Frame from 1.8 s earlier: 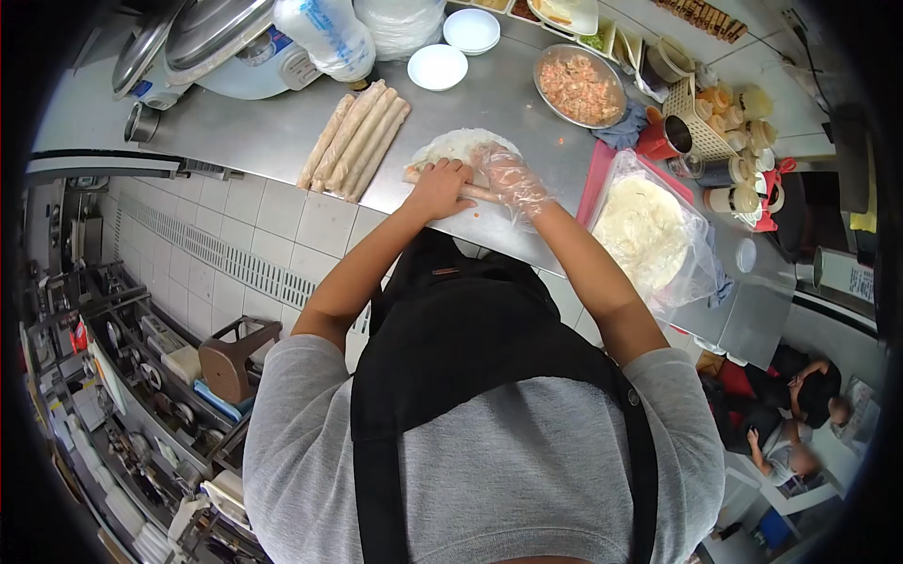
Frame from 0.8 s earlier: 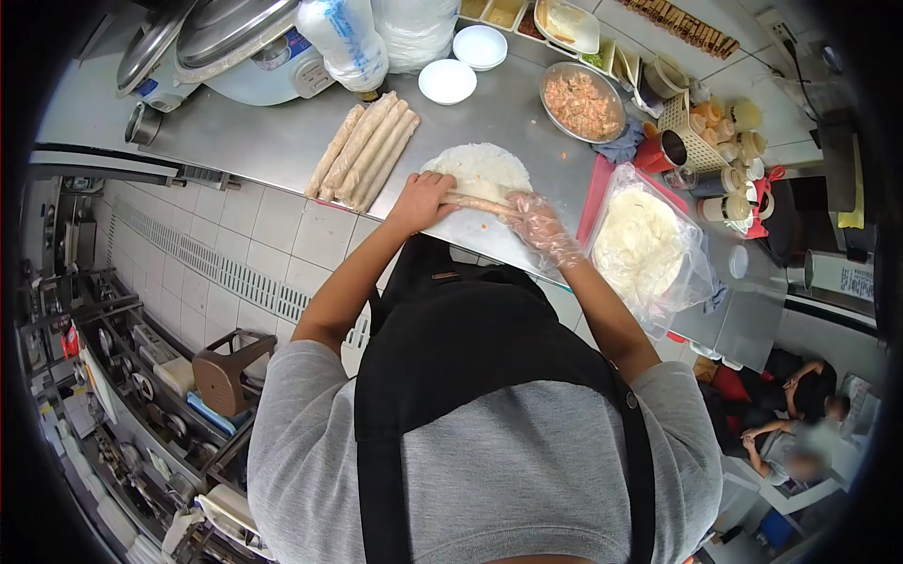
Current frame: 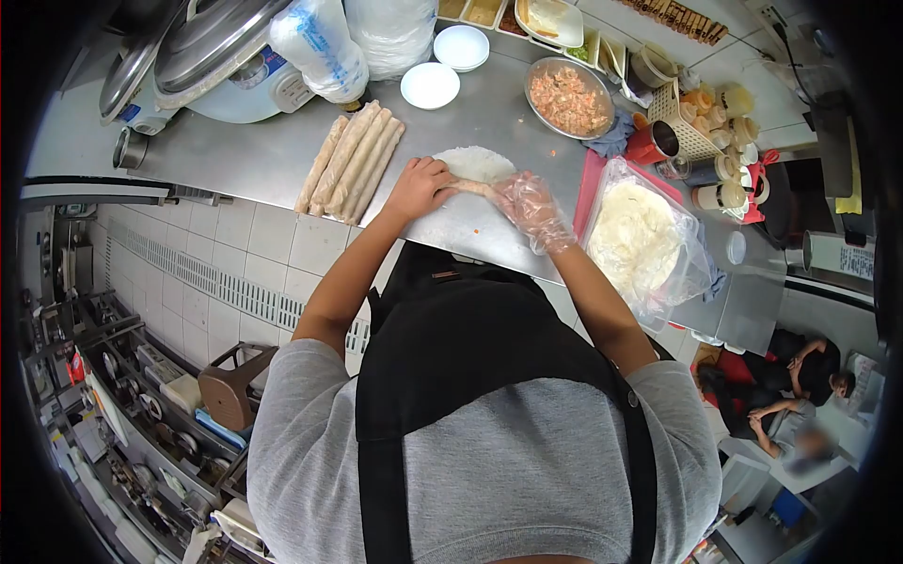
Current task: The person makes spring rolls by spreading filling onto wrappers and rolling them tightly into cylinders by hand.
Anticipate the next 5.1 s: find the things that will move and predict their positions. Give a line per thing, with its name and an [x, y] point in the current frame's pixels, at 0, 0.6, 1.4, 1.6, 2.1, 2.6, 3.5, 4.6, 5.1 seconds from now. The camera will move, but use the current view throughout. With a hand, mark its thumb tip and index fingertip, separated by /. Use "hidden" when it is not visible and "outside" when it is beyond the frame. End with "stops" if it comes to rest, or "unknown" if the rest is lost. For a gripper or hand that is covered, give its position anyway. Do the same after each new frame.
long spring roll: [466, 186] [463, 174] [463, 178] [460, 176] [463, 179] [466, 178] [468, 150] [481, 155] [490, 159]
left hand: [454, 193]/[453, 182] [457, 118]/[447, 99] [495, 191]/[472, 171] [521, 201]/[500, 163] [497, 183]/[455, 155] [469, 176]/[429, 152] [470, 158]/[466, 146] [517, 187]/[522, 162] [538, 190]/[527, 181]
right hand: [499, 196]/[498, 189] [508, 184]/[505, 181] [514, 193]/[518, 178] [511, 196]/[514, 181] [511, 190]/[512, 180] [507, 187]/[510, 175] [491, 145]/[488, 141] [531, 179]/[528, 172] [540, 187]/[536, 182]

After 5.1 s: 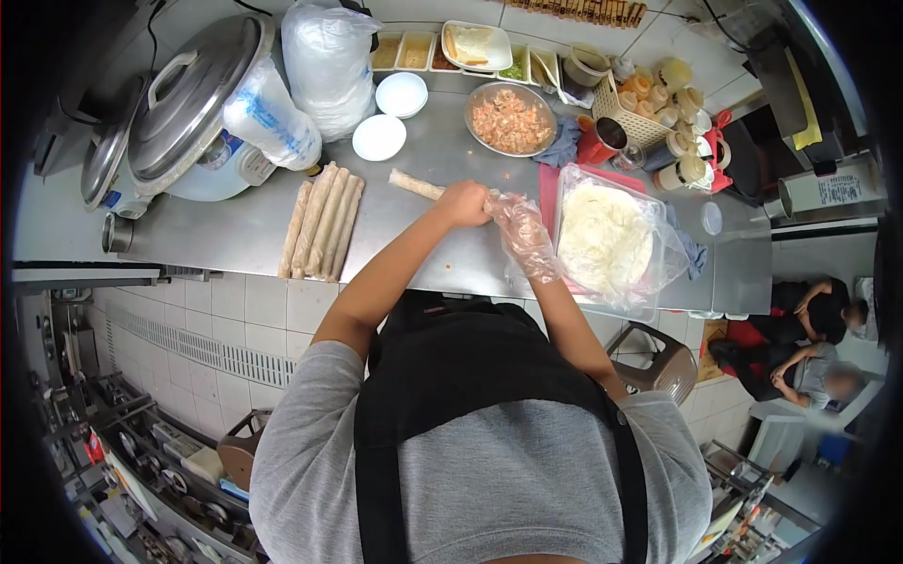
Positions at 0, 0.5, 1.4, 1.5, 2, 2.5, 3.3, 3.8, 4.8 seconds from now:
long spring roll: [444, 196] [441, 200] [477, 178] [481, 178] [457, 212] [468, 173] [451, 224] [439, 208] [266, 242]
left hand: [496, 214]/[484, 208] [492, 208]/[478, 199] [504, 184]/[494, 180] [507, 186]/[498, 181] [505, 207]/[516, 166] [501, 180]/[493, 174] [448, 207]/[429, 176] [495, 231]/[488, 222] [255, 253]/[242, 239]
right hand: [496, 212]/[491, 208] [485, 208]/[484, 199] [488, 175]/[504, 151] [491, 175]/[505, 156] [491, 190]/[483, 171] [479, 177]/[487, 152] [489, 246]/[490, 236] [497, 235]/[488, 225] [308, 218]/[296, 213]

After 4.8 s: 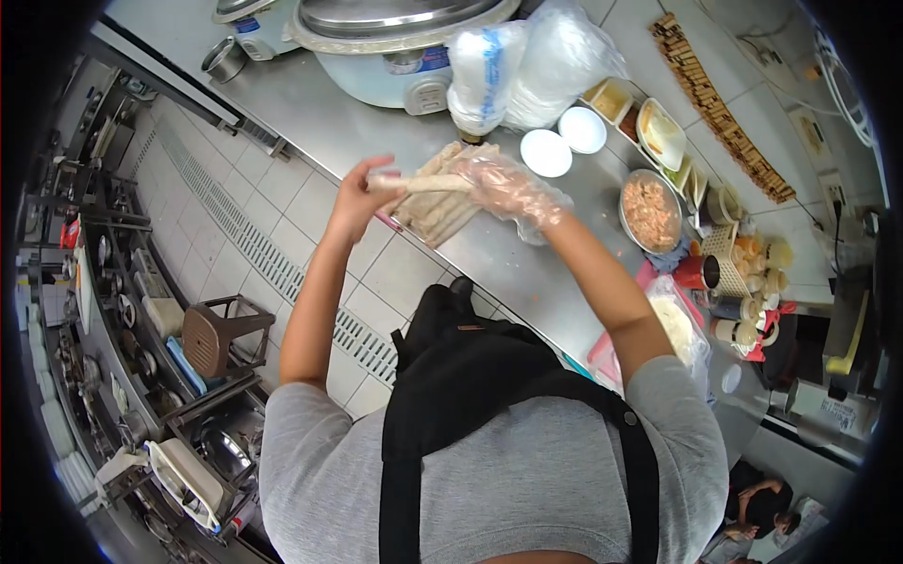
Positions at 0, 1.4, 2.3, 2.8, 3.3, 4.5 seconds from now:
round white wrapper: hidden hidden [682, 371] [668, 366] [658, 344] [708, 363]
clear plastic wrapper bag: [666, 331] [677, 375] [673, 368] [658, 367] [662, 352] [662, 352]
left hand: [401, 183]/[389, 158] [666, 391]/[669, 392] [702, 356]/[698, 355] [689, 382]/[696, 379] [658, 383]/[678, 362] [729, 319]/[731, 327]
right hand: [472, 187]/[461, 174] [637, 423]/[643, 416] [663, 423]/[668, 413] [683, 419]/[683, 414] [665, 462]/[660, 456] [726, 374]/[722, 368]

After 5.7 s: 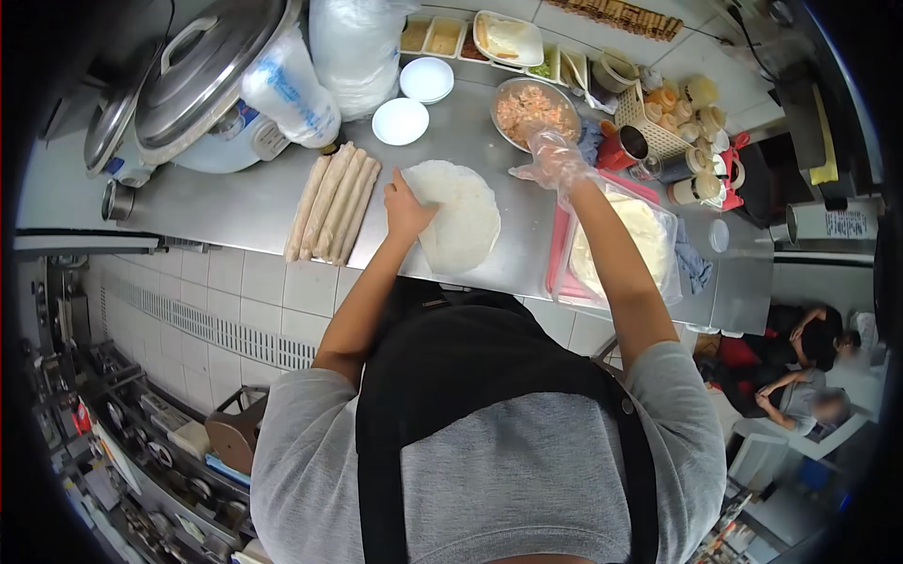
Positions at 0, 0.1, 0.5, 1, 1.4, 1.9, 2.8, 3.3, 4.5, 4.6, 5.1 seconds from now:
portion of minced filling: hidden hidden [531, 133] [467, 170] [434, 221] [442, 223] [426, 218] [428, 218] [429, 220] [422, 220] [415, 220]
left hand: [435, 205]/[397, 170] [417, 207]/[392, 172] [465, 240]/[473, 212] [436, 225]/[417, 183] [427, 237]/[423, 208] [414, 230]/[401, 212] [403, 226]/[407, 207] [410, 222]/[419, 203] [412, 228]/[415, 184] [409, 227]/[407, 184] [401, 226]/[383, 184]
right hand: [520, 163]/[532, 125] [517, 163]/[524, 134] [506, 150]/[518, 130] [456, 166]/[460, 162] [443, 198]/[441, 191] [494, 203]/[499, 192] [508, 155]/[529, 147] [427, 193]/[428, 177] [447, 224]/[437, 187] [428, 220]/[427, 178] [408, 223]/[398, 189]

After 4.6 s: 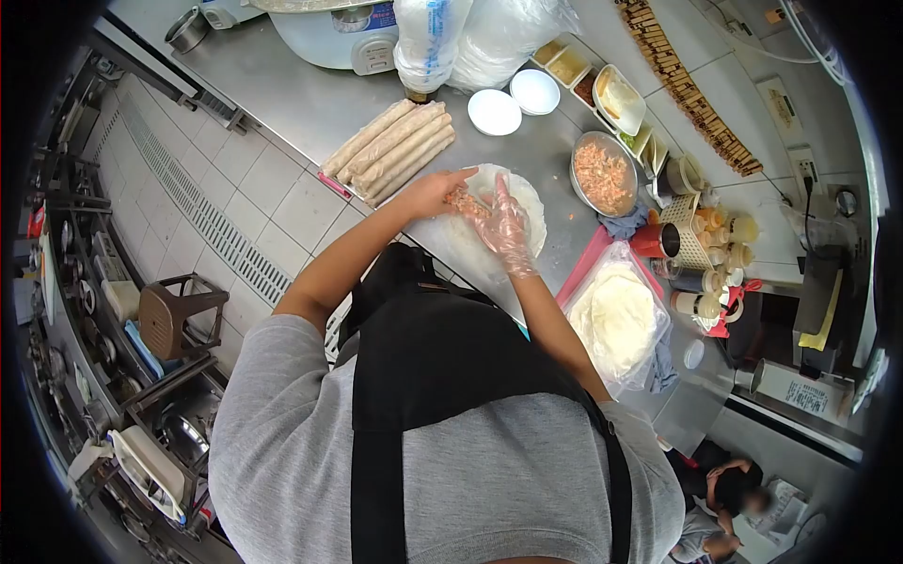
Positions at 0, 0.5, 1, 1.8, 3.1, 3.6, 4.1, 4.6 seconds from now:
left hand: [455, 206]/[477, 168] [448, 201]/[453, 157] [450, 206]/[476, 174] [448, 203]/[447, 175] [458, 213]/[463, 200] [459, 208]/[470, 191] [455, 199]/[461, 192] [449, 202]/[458, 174]
right hand: [477, 210]/[499, 174] [455, 202]/[465, 168] [467, 214]/[474, 183] [455, 202]/[463, 164] [480, 221]/[498, 182] [494, 224]/[518, 185] [472, 214]/[483, 178] [452, 211]/[472, 163]

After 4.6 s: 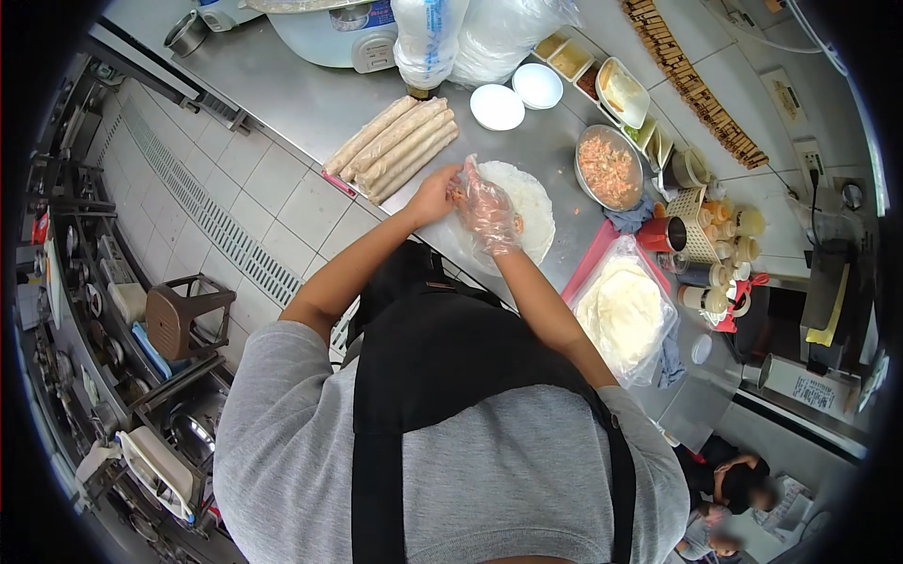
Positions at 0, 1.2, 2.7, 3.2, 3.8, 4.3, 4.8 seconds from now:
portion of minced filling: [484, 207] [503, 220] [509, 224] [488, 212] [493, 216] [506, 224] [510, 226]
left hand: [453, 198]/[462, 170] [489, 222]/[517, 188] [500, 217]/[512, 202] [467, 198]/[480, 175] [477, 216]/[496, 181] [500, 234]/[524, 198] [507, 236]/[530, 200]
right hand: [457, 207]/[475, 158] [514, 236]/[540, 197] [518, 238]/[542, 204] [489, 217]/[499, 183] [489, 228]/[509, 185] [508, 237]/[529, 197] [522, 239]/[552, 206]

